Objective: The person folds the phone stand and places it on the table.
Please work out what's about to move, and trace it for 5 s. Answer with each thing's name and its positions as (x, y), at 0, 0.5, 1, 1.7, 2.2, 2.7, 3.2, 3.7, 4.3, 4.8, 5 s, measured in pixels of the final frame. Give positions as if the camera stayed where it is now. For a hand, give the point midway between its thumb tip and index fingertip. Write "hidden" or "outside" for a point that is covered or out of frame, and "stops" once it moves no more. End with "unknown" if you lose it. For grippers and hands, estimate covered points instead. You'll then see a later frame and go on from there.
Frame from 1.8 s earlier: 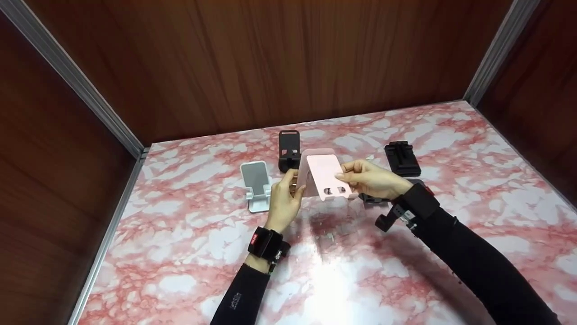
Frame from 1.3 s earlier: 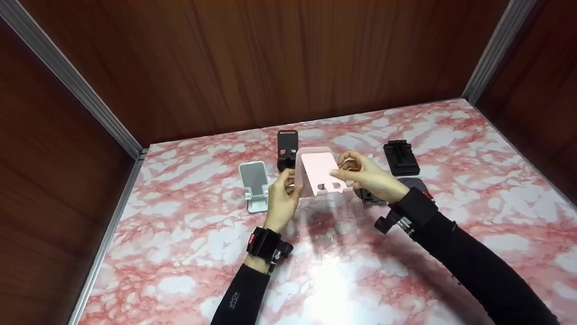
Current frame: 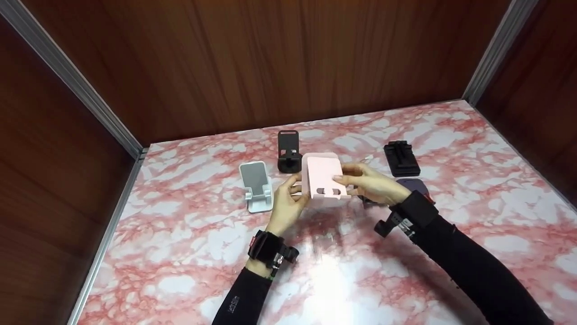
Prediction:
pink phone stand: (324, 177) (322, 184) (323, 188) (326, 190) (325, 191) (324, 191) (319, 180) (333, 166) (349, 150) (358, 148) (360, 150)
left hand: (313, 183) (315, 180) (319, 182) (321, 188) (320, 190) (319, 189) (313, 178) (307, 170) (286, 176) (275, 181) (274, 181)
right hand: (335, 173) (333, 178) (335, 181) (337, 185) (335, 187) (336, 188) (333, 182) (347, 169) (361, 150) (369, 146) (371, 147)

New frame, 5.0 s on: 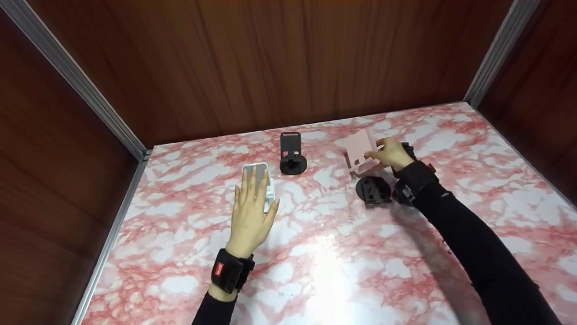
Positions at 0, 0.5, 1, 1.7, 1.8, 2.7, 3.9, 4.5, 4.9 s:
white phone stand: (260, 181) (260, 181) (260, 181) (260, 181) (260, 181) (260, 181) (264, 186) (273, 183) (292, 180)
left hand: (276, 182) (276, 183) (275, 182) (273, 182) (273, 182) (258, 172) (254, 172) (264, 168) (281, 163)
right hand: (373, 149) (378, 150) (379, 148) (375, 140) (372, 138) (363, 168) (356, 187) (348, 192) (339, 194)

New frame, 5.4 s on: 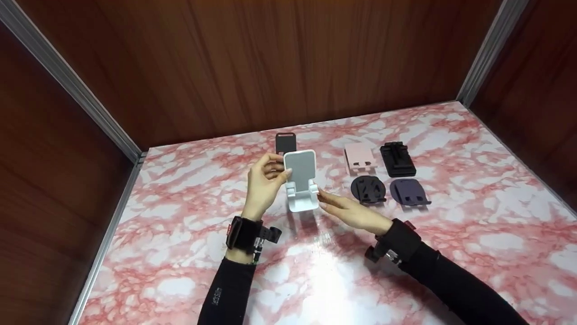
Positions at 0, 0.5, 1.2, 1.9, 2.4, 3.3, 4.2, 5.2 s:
white phone stand: (301, 180) (309, 181) (307, 183) (307, 182) (307, 185) (313, 185) (321, 176) (319, 177)
left hand: (292, 163) (299, 163) (307, 167) (307, 167) (306, 166) (304, 177) (312, 162) (311, 177)
right hand: (324, 193) (320, 200) (319, 204) (320, 202) (320, 202) (330, 185) (335, 182) (333, 186)

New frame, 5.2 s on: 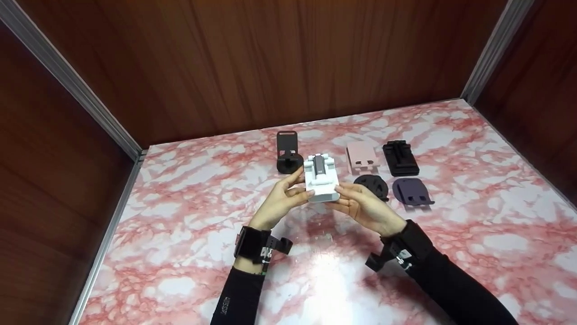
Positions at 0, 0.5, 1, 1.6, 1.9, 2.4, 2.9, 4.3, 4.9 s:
white phone stand: (321, 177) (320, 179) (320, 178) (321, 178) (321, 178) (326, 171) (331, 160) (325, 159) (325, 158)
left hand: (313, 176) (312, 178) (312, 179) (313, 180) (313, 179) (306, 175) (301, 181) (301, 185) unknown
right hand: (335, 186) (332, 187) (332, 188) (334, 188) (334, 188) (339, 180) (340, 166) (339, 158) (337, 156)

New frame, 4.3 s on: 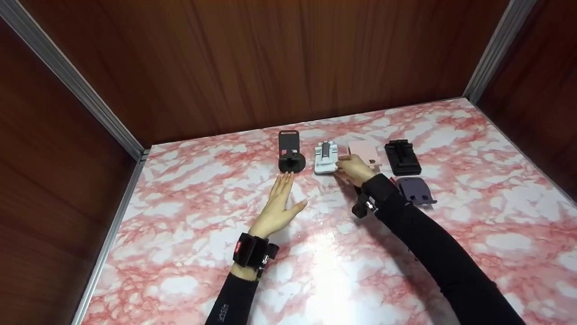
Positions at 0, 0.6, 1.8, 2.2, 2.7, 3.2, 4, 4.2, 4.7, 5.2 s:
black round-base phone stand with slotted plate: (290, 152) (290, 152) (290, 152) (290, 152) (290, 152) (291, 151) (292, 156) (296, 156) (306, 164) (319, 176)
right hand: (341, 157) (339, 155) (337, 162) (340, 171) (342, 175) (344, 176) unknown

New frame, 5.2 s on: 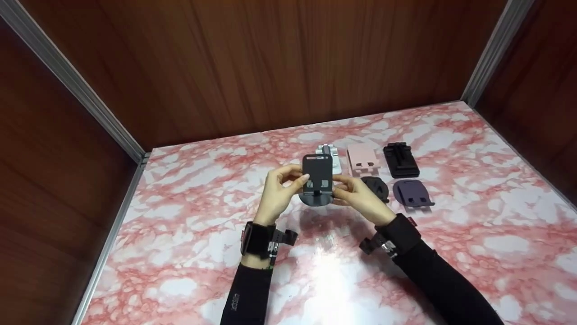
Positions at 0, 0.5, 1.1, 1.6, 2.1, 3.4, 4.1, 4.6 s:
black round-base phone stand with slotted plate: (316, 179) (320, 178) (323, 180) (320, 180) (319, 178) (324, 182) (323, 175) (328, 176)
left hand: (313, 171) (314, 172) (316, 177) (315, 178) (312, 179) (317, 184) (321, 179) (325, 180)
right hand: (332, 181) (337, 182) (339, 181) (336, 180) (338, 174) (344, 168) stops

